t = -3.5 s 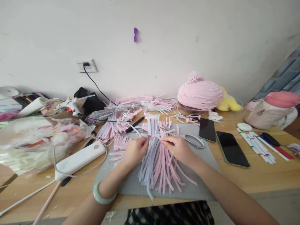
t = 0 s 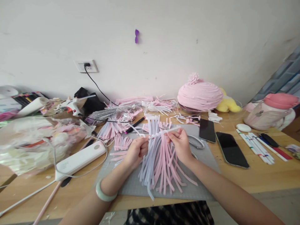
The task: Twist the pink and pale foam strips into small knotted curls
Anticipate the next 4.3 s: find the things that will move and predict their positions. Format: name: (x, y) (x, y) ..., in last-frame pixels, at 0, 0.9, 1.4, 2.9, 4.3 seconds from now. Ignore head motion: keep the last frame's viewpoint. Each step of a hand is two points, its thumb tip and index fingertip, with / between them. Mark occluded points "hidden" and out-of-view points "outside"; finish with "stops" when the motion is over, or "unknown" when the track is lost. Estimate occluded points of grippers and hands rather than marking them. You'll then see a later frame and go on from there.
pale lavender twisted fuzzy strip: (157, 134) (160, 136) (160, 137) (162, 140) (161, 133)
left hand: (149, 138)/(147, 143) (152, 142)/(152, 145) (150, 137)/(155, 146) (155, 143)/(156, 151) (141, 130)/(144, 125)
right hand: (169, 133)/(177, 133) (170, 132)/(168, 132) (169, 133)/(167, 132) (174, 128)/(173, 127) (175, 128)/(175, 127)

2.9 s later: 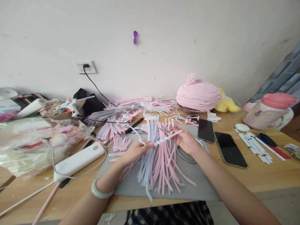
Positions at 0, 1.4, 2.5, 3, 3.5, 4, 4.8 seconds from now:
pale lavender twisted fuzzy strip: (161, 141) (160, 133) (162, 144) (158, 143) (157, 144) (156, 143) (158, 148)
left hand: (153, 143)/(155, 151) (139, 131)/(142, 125) (160, 146)/(159, 148) (155, 141)/(154, 145) (155, 141)/(156, 145) (155, 142)/(152, 143) (155, 151)/(157, 149)
right hand: (173, 128)/(171, 128) (174, 128)/(173, 127) (166, 135)/(165, 134) (165, 143)/(157, 142) (161, 144)/(159, 150) (160, 144)/(158, 148) (159, 147)/(156, 150)

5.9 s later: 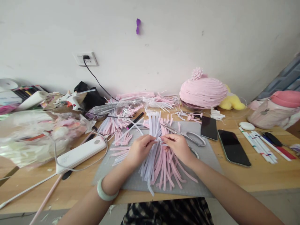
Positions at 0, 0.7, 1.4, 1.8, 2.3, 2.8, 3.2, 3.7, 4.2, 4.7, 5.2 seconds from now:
left hand: (155, 141)/(155, 142) (156, 140)/(156, 140) (154, 140)/(156, 137) (156, 142)/(158, 139) (158, 144)/(158, 136) (155, 138)/(152, 138) (156, 140)/(154, 139) (155, 142)/(155, 140) (156, 144)/(157, 143) (155, 144)/(156, 143) (152, 135)/(148, 129)
right hand: (162, 138)/(159, 140) (161, 139)/(159, 136) (163, 139)/(163, 144) (161, 141)/(160, 147) (160, 141)/(160, 146) (163, 138)/(164, 143) (162, 140)/(162, 144) (164, 142)/(163, 145) (161, 144)/(159, 147) (157, 143)/(163, 150) (162, 136)/(162, 143)

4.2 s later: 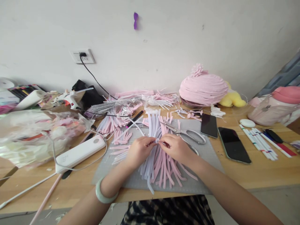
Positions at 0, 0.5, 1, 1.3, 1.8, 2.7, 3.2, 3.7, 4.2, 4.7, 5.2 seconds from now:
left hand: (155, 142)/(157, 141) (155, 142)/(156, 142) (151, 134)/(148, 127) (156, 138)/(156, 136) (156, 136)/(152, 133) (157, 138)/(158, 137) (159, 143)/(159, 142) (158, 143)/(160, 147) (155, 138)/(155, 143) (157, 138)/(156, 134) (158, 141)/(156, 133)
right hand: (161, 142)/(159, 145) (157, 141)/(162, 148) (162, 134)/(161, 141) (162, 135)/(164, 144) (157, 143)/(161, 151) (159, 138)/(160, 146) (160, 138)/(162, 146) (160, 139)/(162, 148) (162, 136)/(163, 132) (160, 138)/(162, 140) (161, 138)/(163, 140)

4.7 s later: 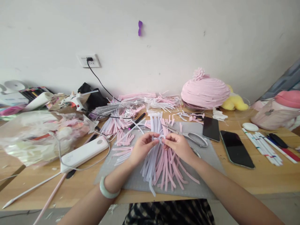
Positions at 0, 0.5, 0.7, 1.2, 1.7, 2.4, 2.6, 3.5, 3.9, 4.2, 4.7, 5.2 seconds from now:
pale lavender twisted fuzzy strip: (160, 139) (160, 139) (161, 141) (162, 139) (162, 142) (162, 148) (162, 146) (159, 143) (158, 144) (159, 141) stops
left hand: (159, 141)/(158, 136) (160, 144)/(158, 136) (161, 144)/(160, 142) (158, 142)/(157, 139) (160, 145)/(160, 144) (160, 146)/(159, 143) (159, 145)/(159, 143) (154, 141)/(155, 141) (156, 144)/(157, 145) (159, 142)/(158, 140) stops
right hand: (161, 140)/(164, 143) (163, 140)/(165, 142) (161, 142)/(163, 146) (170, 131)/(171, 134) (161, 143)/(162, 144) (162, 143)/(164, 149) (162, 141)/(164, 148) (161, 141)/(160, 144) (160, 140)/(161, 144) (163, 138)/(162, 142) (162, 139)/(161, 142) (160, 142)/(159, 144)

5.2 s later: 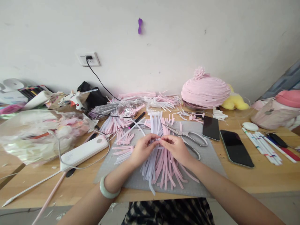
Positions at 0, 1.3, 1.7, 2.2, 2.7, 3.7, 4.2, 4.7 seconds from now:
left hand: (159, 141)/(160, 139) (161, 141)/(160, 139) (161, 142)/(159, 141) (162, 144)/(159, 137) stops
right hand: (160, 140)/(159, 143) (162, 142)/(162, 143) (160, 146)/(161, 147) (164, 139)/(165, 141) (163, 143)/(162, 147) (167, 141)/(163, 140) (166, 139)/(163, 132) (162, 143)/(165, 147)

